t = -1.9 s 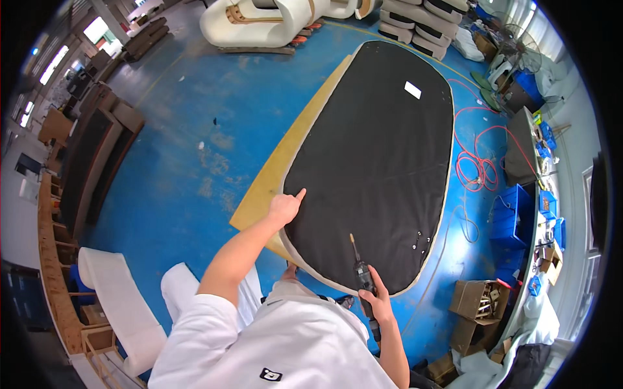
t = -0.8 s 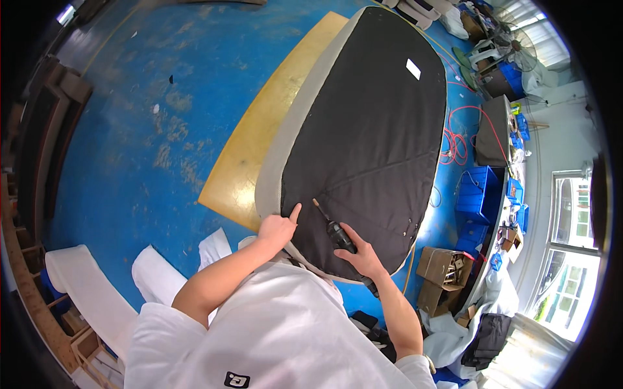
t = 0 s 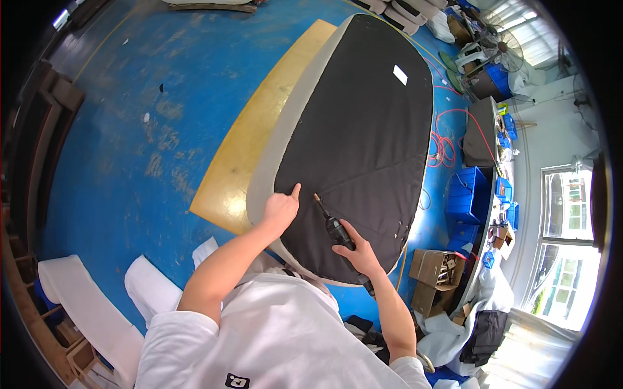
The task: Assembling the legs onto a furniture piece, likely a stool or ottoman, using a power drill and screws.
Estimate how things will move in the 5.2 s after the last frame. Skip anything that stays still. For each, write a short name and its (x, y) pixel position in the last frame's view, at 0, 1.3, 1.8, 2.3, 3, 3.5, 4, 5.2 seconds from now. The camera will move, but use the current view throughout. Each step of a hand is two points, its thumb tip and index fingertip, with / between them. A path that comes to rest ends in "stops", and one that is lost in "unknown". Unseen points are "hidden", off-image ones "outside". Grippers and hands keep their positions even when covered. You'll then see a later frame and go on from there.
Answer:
black power drill: (340, 233) (334, 234) (334, 231) (334, 222) (327, 202) (332, 201) (342, 249) (336, 247)
short hex driver bit: (322, 207) (322, 208) (321, 206) hidden hidden hidden (319, 214) (318, 224)
brass threaded insert: (316, 197) (313, 197) (311, 195) (307, 195) stops
left hand: (292, 204)/(297, 185) (290, 206)/(298, 189) (291, 207)/(299, 192) (291, 211)/(301, 197) (316, 214)/(321, 218) (312, 196)/(325, 197) (292, 206)/(298, 217) (294, 231)/(294, 212)
right hand: (335, 248)/(343, 221) (329, 248)/(337, 223) (329, 244)/(337, 218) (333, 237)/(336, 207) (326, 210)/(323, 193) (324, 205)/(325, 197) (337, 263)/(340, 236) (334, 264)/(339, 235)

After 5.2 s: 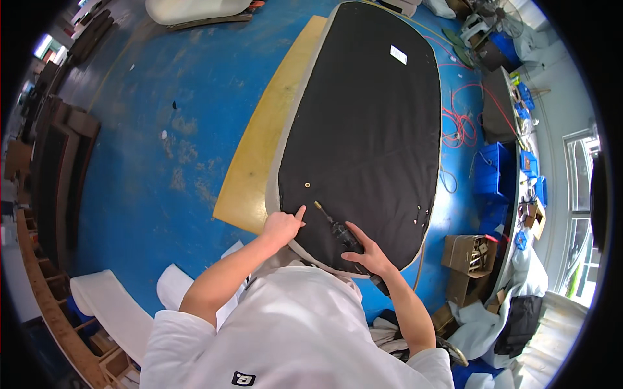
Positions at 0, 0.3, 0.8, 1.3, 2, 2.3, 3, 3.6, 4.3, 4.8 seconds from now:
black power drill: (346, 236) (341, 230) (322, 213) (333, 211) (349, 231) (337, 252) (342, 239) (330, 205) (316, 185) (308, 186)
brass threaded insert: (317, 205) (310, 203) (299, 206) hidden hidden hidden (304, 205) stops
brass threaded insert: hidden hidden hidden hidden hidden (308, 210) (316, 199) (295, 180) (291, 183) hidden
left hand: (305, 224)/(304, 205) (310, 227)/(306, 206) (308, 228)/(307, 217) (320, 208)/(318, 208) (318, 213)/(318, 205) (302, 204)/(307, 212) (299, 198)/(293, 185) (300, 209)/(294, 183) (302, 191)/(301, 183) (305, 186)/(301, 185)
right hand: (345, 254)/(348, 223) (341, 247)/(341, 215) (329, 229)/(323, 205) (331, 224)/(331, 199) (347, 247)/(340, 220) (333, 264)/(336, 237) (337, 260)/(345, 224) (329, 222)/(325, 187) (313, 197)/(311, 177) (309, 198)/(303, 178)

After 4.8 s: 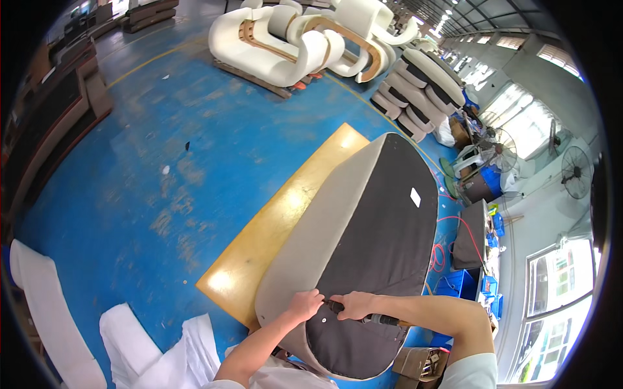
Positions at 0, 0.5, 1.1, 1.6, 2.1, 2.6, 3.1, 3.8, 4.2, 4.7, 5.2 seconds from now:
black power drill: (338, 308) (337, 308) (342, 310) (348, 352) (340, 363) (339, 361) (349, 351) (347, 335) (341, 325) stops
short hex driver bit: hidden hidden hidden (333, 329) (329, 336) (328, 341) (334, 330) (325, 321) hidden hidden hidden
brass threaded insert: hidden hidden hidden (278, 298) (301, 315) (302, 323) (323, 318) (317, 312) stops
left hand: (324, 303)/(321, 301) (324, 304)/(322, 301) (324, 307)/(321, 304) (284, 297)/(287, 294) (310, 318)/(311, 313) (317, 325)/(315, 322) (310, 332)/(310, 312) (313, 338)/(310, 316) (339, 336)/(330, 315) stops
right hand: (340, 319)/(332, 299) (339, 318)/(330, 299) (342, 324)/(337, 303) (346, 366)/(349, 342) (337, 376)/(341, 350) (337, 378)/(342, 352) (346, 361)/(351, 337) (347, 349)/(346, 324) (341, 336)/(337, 314) (338, 334)/(333, 314) (335, 333)/(331, 315)

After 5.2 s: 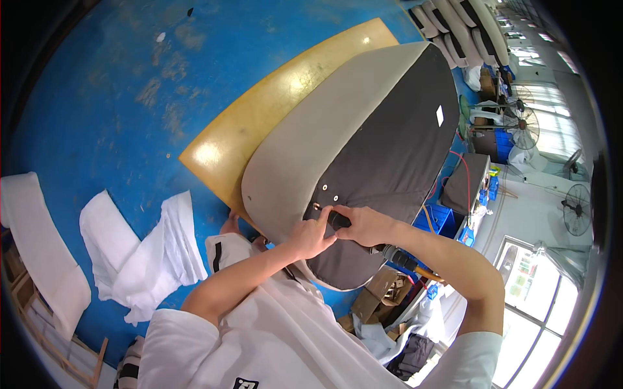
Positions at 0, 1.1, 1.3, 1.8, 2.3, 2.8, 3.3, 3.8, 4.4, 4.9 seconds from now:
black power drill: (341, 222) (342, 221) (347, 226) (367, 240) (351, 226) (347, 226) (346, 225) (362, 251) (341, 317) (369, 336)
short hex driver bit: hidden hidden hidden hidden hidden hidden hidden hidden (350, 288) (387, 320)
left hand: (334, 236)/(328, 206) (333, 235)/(324, 221) (333, 217)/(335, 235) (348, 216)/(345, 236) (346, 212)/(343, 234) (322, 209)/(334, 216) (322, 210)/(333, 216) (341, 226)/(348, 240) (289, 268)/(283, 266) (307, 248)/(303, 252)
right hand: (339, 235)/(336, 210) (339, 235)/(341, 210) (345, 232)/(350, 214) (385, 240)/(374, 242) (341, 236)/(345, 220) (343, 235)/(344, 223) (341, 228)/(342, 224) (363, 271)/(362, 237) (344, 328)/(343, 305) (368, 340)/(372, 328)

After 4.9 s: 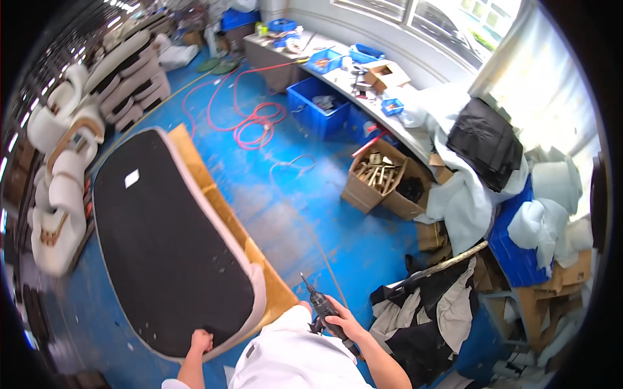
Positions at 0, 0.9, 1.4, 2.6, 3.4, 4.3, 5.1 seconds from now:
black power drill: (325, 310) (354, 118) (348, 83) (340, 76) (352, 77) (348, 75) (345, 80)
short hex driver bit: (305, 280) (347, 104) (345, 74) (336, 81) (345, 81) stops
left hand: (210, 336)/(210, 342) (305, 118)/(304, 121) (299, 61)/(299, 62) (336, 79)/(337, 84) (351, 77)/(349, 79) (338, 80)/(339, 82) (339, 84)/(338, 86)
right hand: (325, 318)/(323, 296) (358, 119)/(354, 120) (349, 82)/(348, 84) (338, 80)/(342, 83) (348, 85)/(351, 87) (344, 82)/(347, 84) (341, 87)/(345, 88)

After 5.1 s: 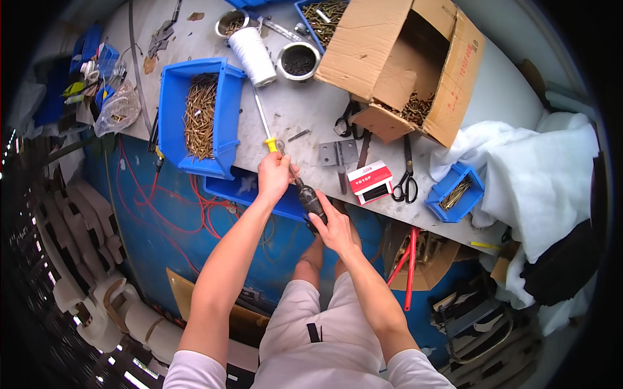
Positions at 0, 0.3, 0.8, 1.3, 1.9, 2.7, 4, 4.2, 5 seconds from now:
black power drill: (311, 202) (307, 190) (325, 173) (347, 184) (347, 184) (347, 184) hidden hidden hidden
long driver bit: (290, 169) (297, 148) (330, 119) hidden hidden hidden hidden hidden hidden
bunch of brass furniture legs: hidden hidden hidden (426, 246) (410, 240) (418, 297) (323, 342) (305, 358) outside
bunch of brass furniture legs: hidden hidden hidden hidden hidden hidden (411, 275) (375, 298) (234, 352)
left hand: (289, 156)/(290, 161) (300, 172)/(287, 162) (269, 289)/(268, 289) (340, 309)/(338, 305) (352, 318)/(349, 315) (411, 310)/(403, 289) (334, 345)/(322, 336) (313, 361)/(303, 354) (318, 388)/outside
right hand: (312, 215)/(320, 190) (311, 198)/(327, 178) (305, 203)/(315, 185) (418, 263)/(427, 256) (405, 251)/(409, 243) (416, 304)/(408, 299) (410, 284)/(411, 278) (331, 304)/(328, 299) (231, 354)/(229, 351)

